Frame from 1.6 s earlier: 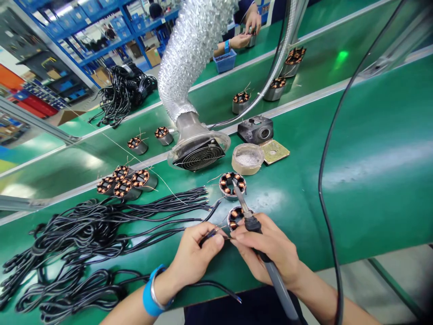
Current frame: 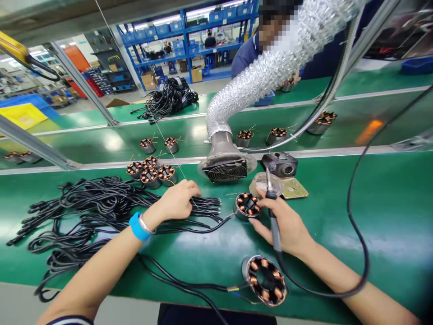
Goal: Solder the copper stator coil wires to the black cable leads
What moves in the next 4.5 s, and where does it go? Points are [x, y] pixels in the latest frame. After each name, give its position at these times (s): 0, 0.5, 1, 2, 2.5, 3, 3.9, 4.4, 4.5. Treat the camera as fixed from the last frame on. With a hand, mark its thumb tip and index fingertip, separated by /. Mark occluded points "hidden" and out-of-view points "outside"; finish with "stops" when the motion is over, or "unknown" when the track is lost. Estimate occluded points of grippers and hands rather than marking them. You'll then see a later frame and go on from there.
soldering iron: [273, 218] [282, 226] [278, 224] [278, 228] [277, 228] [281, 229] [271, 227] [262, 228] [250, 227]
copper-wound stator: [248, 207] [258, 223] [258, 222] [260, 223] [260, 225] [259, 222] [253, 220] [249, 219] [250, 219]
black power cable: [204, 299] [204, 299] [204, 299] [204, 299] [210, 309] [216, 224] [229, 213] [225, 216] [220, 217]
black power cable: [203, 230] [210, 231] [218, 226] [183, 229] [201, 230] hidden hidden hidden hidden
left hand: [187, 201]/[201, 198] [224, 193]/[219, 199] [247, 204]/[239, 211] [248, 226]/[247, 240] [213, 308]/[211, 318] [212, 225]/[208, 226] [241, 209]/[240, 221] [230, 209]/[227, 219] [228, 213]/[230, 221]
right hand: [254, 219]/[258, 205] [256, 230]/[264, 209] [253, 231]/[262, 210] [250, 233]/[260, 208] [250, 232]/[258, 208] [256, 234]/[264, 210] [249, 215]/[249, 211] [238, 218]/[237, 209] [236, 214]/[230, 209]

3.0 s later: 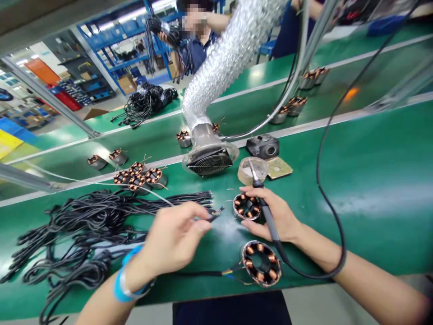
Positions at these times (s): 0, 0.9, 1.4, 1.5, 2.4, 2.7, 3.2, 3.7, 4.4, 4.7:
soldering iron: [267, 210] [252, 212] [243, 214] [232, 216] [245, 209] [257, 202] [296, 197] [290, 196] [278, 211] [275, 210]
copper-wound stator: [247, 208] [238, 208] [232, 208] [233, 207] [236, 203] [237, 201] [241, 198] stops
black power cable: [206, 218] [217, 204] [212, 207] [208, 209] [216, 207] [214, 206] [215, 200] stops
left hand: [197, 222]/[196, 223] [224, 200]/[227, 211] [216, 202]/[216, 212] [215, 206]/[218, 213] [222, 201]/[219, 211] [221, 192]/[218, 199] [220, 190]/[221, 197] stops
right hand: [246, 220]/[248, 196] [232, 205]/[230, 201] [222, 209]/[218, 201] [219, 206]/[211, 203] [230, 202]/[221, 197] [242, 192]/[233, 187] [267, 193]/[261, 185] [262, 193]/[257, 186] [255, 206]/[244, 194] [253, 205]/[241, 194]

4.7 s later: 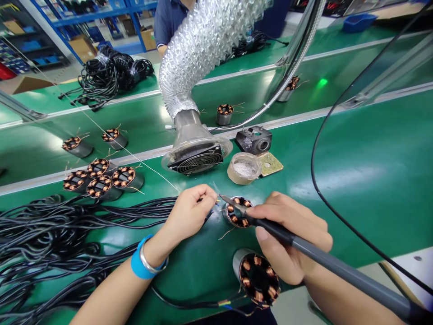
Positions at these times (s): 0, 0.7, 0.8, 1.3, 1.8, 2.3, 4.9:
soldering iron: [298, 242] [308, 243] [309, 242] [292, 225] [248, 218] [253, 220] hidden
copper-wound stator: [239, 212] [239, 212] [239, 212] [239, 212] [232, 218] [233, 221] hidden
left hand: [214, 197]/[214, 206] [215, 193]/[212, 206] [215, 195]/[213, 206] [216, 195]/[213, 208] [216, 198]/[208, 214] [215, 203]/[212, 217] [133, 148]/[138, 143]
right hand: [260, 225]/[248, 217] [269, 226]/[258, 213] [270, 225]/[260, 212] [261, 204]/[263, 185] [230, 199]/[216, 199] [232, 203]/[222, 203] unknown

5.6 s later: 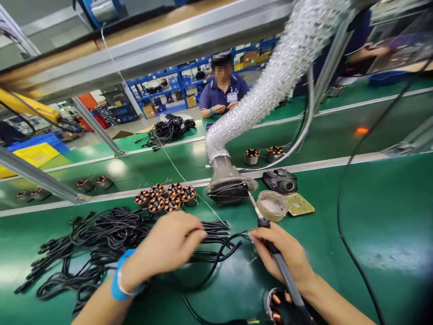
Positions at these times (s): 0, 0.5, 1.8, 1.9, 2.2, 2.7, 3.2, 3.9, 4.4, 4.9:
soldering iron: [276, 255] [279, 259] [336, 266] [346, 253] [345, 252] [339, 256] [342, 273] [333, 269] [285, 255] [286, 258]
black power cable: [223, 248] [240, 244] [246, 238] stops
left hand: [202, 225]/[200, 228] [254, 233]/[244, 244] [252, 234]/[248, 246] [251, 233]/[248, 245] [250, 233]/[248, 245] [250, 234]/[248, 246] [252, 234]/[248, 246] [252, 233]/[248, 246] [252, 233]/[248, 246] [253, 236]/[249, 252]
right hand: [258, 238]/[254, 236] [259, 238]/[251, 237] [295, 243]/[286, 223] [313, 243]/[298, 232] [312, 242]/[303, 237] [305, 246]/[297, 241] [309, 264]/[297, 248] [298, 252]/[292, 231] [267, 238]/[256, 233] [269, 240]/[257, 235]

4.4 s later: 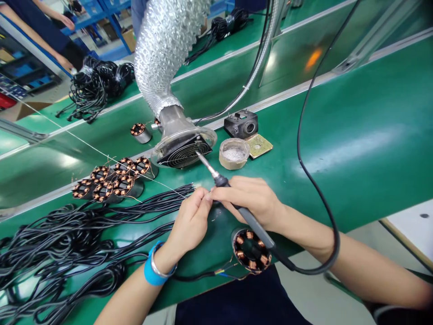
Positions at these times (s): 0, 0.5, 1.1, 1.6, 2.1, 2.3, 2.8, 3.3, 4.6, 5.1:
soldering iron: [242, 209] [244, 212] [241, 218] [248, 218] [248, 210] [250, 212] [242, 220] [303, 244] [296, 265] [302, 269]
right hand: [224, 198]/[212, 197] [226, 198]/[214, 198] [227, 207]/[211, 200] [225, 213]/[220, 205] [234, 198]/[224, 198] [234, 201]/[222, 199] [226, 208]/[212, 202] [264, 223]/[251, 203] [259, 243]/[249, 230] [265, 246]/[253, 233]

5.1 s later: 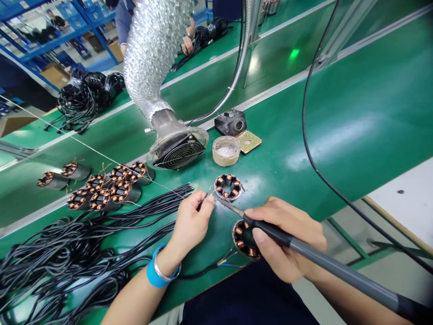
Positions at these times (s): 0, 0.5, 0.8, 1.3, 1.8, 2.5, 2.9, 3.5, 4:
soldering iron: [292, 243] [290, 242] [299, 239] [303, 235] [278, 173] [240, 192] [244, 191] [250, 199] [252, 197]
copper-wound stator: [228, 187] [228, 187] [228, 187] [228, 187] [228, 187] [220, 181] [222, 178] [227, 180] [228, 179]
left hand: [212, 196]/[206, 211] [213, 197]/[207, 212] [212, 196]/[207, 211] [211, 196]/[206, 211] [211, 196]/[207, 211] [210, 200]/[206, 202] [216, 196]/[212, 208] [214, 193]/[214, 200] [214, 193]/[209, 200]
right hand: [260, 229]/[247, 218] [257, 228]/[246, 217] [263, 225]/[253, 213] [268, 223]/[255, 212] [258, 164]/[253, 153] [225, 190]/[218, 192] [226, 189]/[221, 189] [230, 195]/[224, 193] [232, 192]/[226, 188]

